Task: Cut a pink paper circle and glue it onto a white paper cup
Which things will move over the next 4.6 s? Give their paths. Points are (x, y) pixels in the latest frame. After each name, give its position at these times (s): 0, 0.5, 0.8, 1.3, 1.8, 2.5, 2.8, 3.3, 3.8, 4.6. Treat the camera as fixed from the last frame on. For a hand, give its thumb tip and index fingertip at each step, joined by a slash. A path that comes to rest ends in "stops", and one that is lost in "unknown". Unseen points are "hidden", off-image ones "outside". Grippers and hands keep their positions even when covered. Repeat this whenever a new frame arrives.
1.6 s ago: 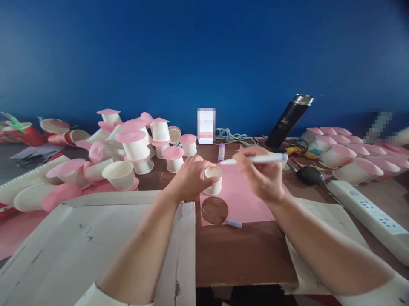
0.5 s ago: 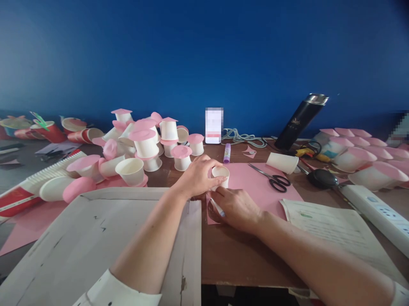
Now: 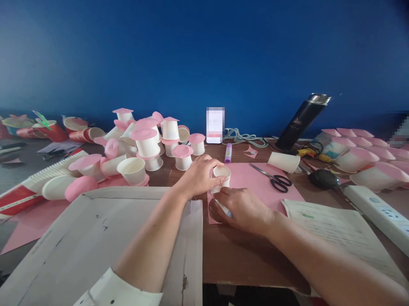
white paper cup: (222, 177) (221, 179) (221, 180) (224, 165) (215, 140) (206, 138) (204, 138) (214, 158) (214, 154) (224, 156)
white and lavender marker pen: (222, 207) (238, 199) (249, 188) (259, 163) (265, 160) (242, 212) (238, 214) (263, 170) (256, 160) (261, 156)
lavender pen cap: (242, 224) (242, 224) (242, 224) (242, 224) (242, 224) (242, 224) (240, 225) (254, 183) (244, 167) (245, 163)
left hand: (227, 178)/(225, 168) (226, 178)/(225, 169) (226, 176)/(225, 169) (226, 168)/(221, 154) (214, 154)/(199, 136) (210, 153)/(196, 140) (208, 152)/(194, 140) (211, 169)/(206, 158) (211, 165)/(205, 154) (217, 167)/(215, 154)
right hand: (216, 204)/(220, 205) (231, 199)/(233, 206) (241, 193)/(233, 193) (251, 159)/(243, 153) (260, 155)/(251, 148) (251, 238)/(238, 225) (248, 226)/(234, 225) (263, 190)/(257, 178) (246, 170)/(246, 162) (249, 161)/(249, 155)

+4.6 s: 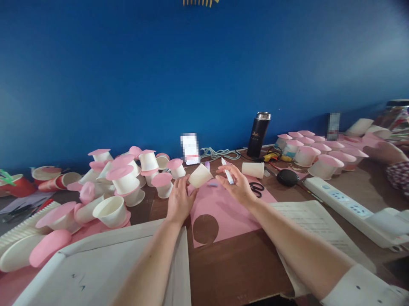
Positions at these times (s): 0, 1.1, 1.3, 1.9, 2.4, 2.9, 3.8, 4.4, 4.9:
white paper cup: (200, 177) (203, 171) (198, 171) (212, 180) (202, 177) (202, 175) (201, 176) (213, 181) (205, 176)
white and lavender marker pen: (228, 172) (224, 182) (221, 182) (230, 173) (234, 170) (230, 177) (232, 174) (231, 172) (236, 171)
left hand: (195, 188)/(191, 176) (202, 188)/(202, 181) (198, 182)/(199, 181) (215, 191)/(215, 191) (197, 183)/(196, 185) (205, 186)/(210, 190) (205, 185)/(207, 192) (217, 197)/(221, 193) (201, 184)/(201, 186)
right hand: (218, 178)/(219, 172) (215, 177)/(218, 178) (213, 180)/(215, 180) (221, 172)/(227, 168) (225, 172)/(229, 164) (220, 181)/(220, 170) (223, 177)/(225, 166) (223, 172)/(228, 165) (228, 172)/(229, 162)

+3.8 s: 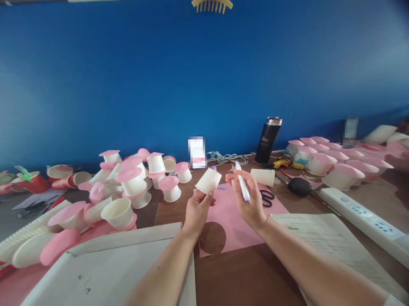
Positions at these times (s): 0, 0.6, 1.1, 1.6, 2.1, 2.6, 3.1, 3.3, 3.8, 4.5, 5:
white paper cup: (208, 182) (221, 188) (214, 182) (208, 181) (208, 180) (209, 181) (208, 180) (208, 181) (208, 180) (211, 179) (210, 183)
white and lavender marker pen: (242, 182) (241, 179) (246, 179) (233, 200) (231, 196) (230, 197) (230, 197) (230, 197) (230, 196) (230, 197) (236, 192)
left hand: (213, 191)/(214, 198) (226, 204)/(229, 201) (209, 190)/(209, 192) (205, 190)/(203, 190) stops
right hand: (232, 184)/(235, 173) (232, 178)/(237, 171) (237, 179)/(239, 168) (223, 198)/(215, 187) (223, 195)/(215, 187) (223, 195)/(216, 188) (222, 196)/(215, 189) (221, 195)/(215, 189) (221, 196)/(215, 190) (220, 197)/(214, 194) (226, 191)/(222, 185)

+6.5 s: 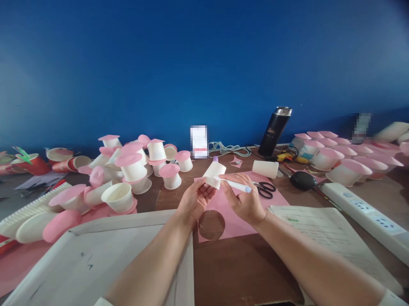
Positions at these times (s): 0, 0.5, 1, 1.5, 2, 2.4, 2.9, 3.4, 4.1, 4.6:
white and lavender marker pen: (235, 184) (235, 185) (235, 185) (234, 185) (235, 184) (234, 184) (238, 175) (244, 174) (237, 182) (234, 183)
left hand: (205, 179)/(205, 180) (203, 178)/(202, 180) (201, 178)/(199, 179) (200, 177)/(198, 180) (199, 177)/(196, 180) (199, 177)/(195, 180) (204, 179)/(200, 183) (216, 185)/(215, 183) (208, 181)/(208, 181) (209, 181)/(208, 181)
right hand: (224, 184)/(220, 178) (225, 184)/(219, 179) (225, 184)/(220, 179) (225, 184)/(219, 178) (224, 184)/(219, 179) (224, 184)/(219, 180) (228, 171)/(227, 167) (231, 170)/(235, 162) (226, 182)/(222, 176) (224, 182)/(219, 176)

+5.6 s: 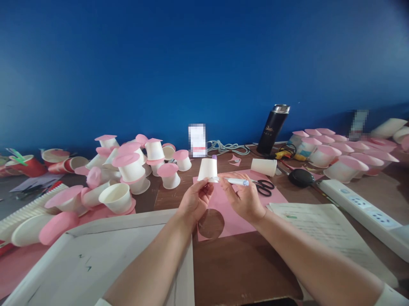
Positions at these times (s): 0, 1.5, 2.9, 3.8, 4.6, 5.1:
left hand: (207, 179)/(205, 179) (217, 181)/(217, 183) (217, 183)/(219, 186) (217, 182)/(219, 184) (217, 183)/(219, 187) (216, 184)/(218, 189)

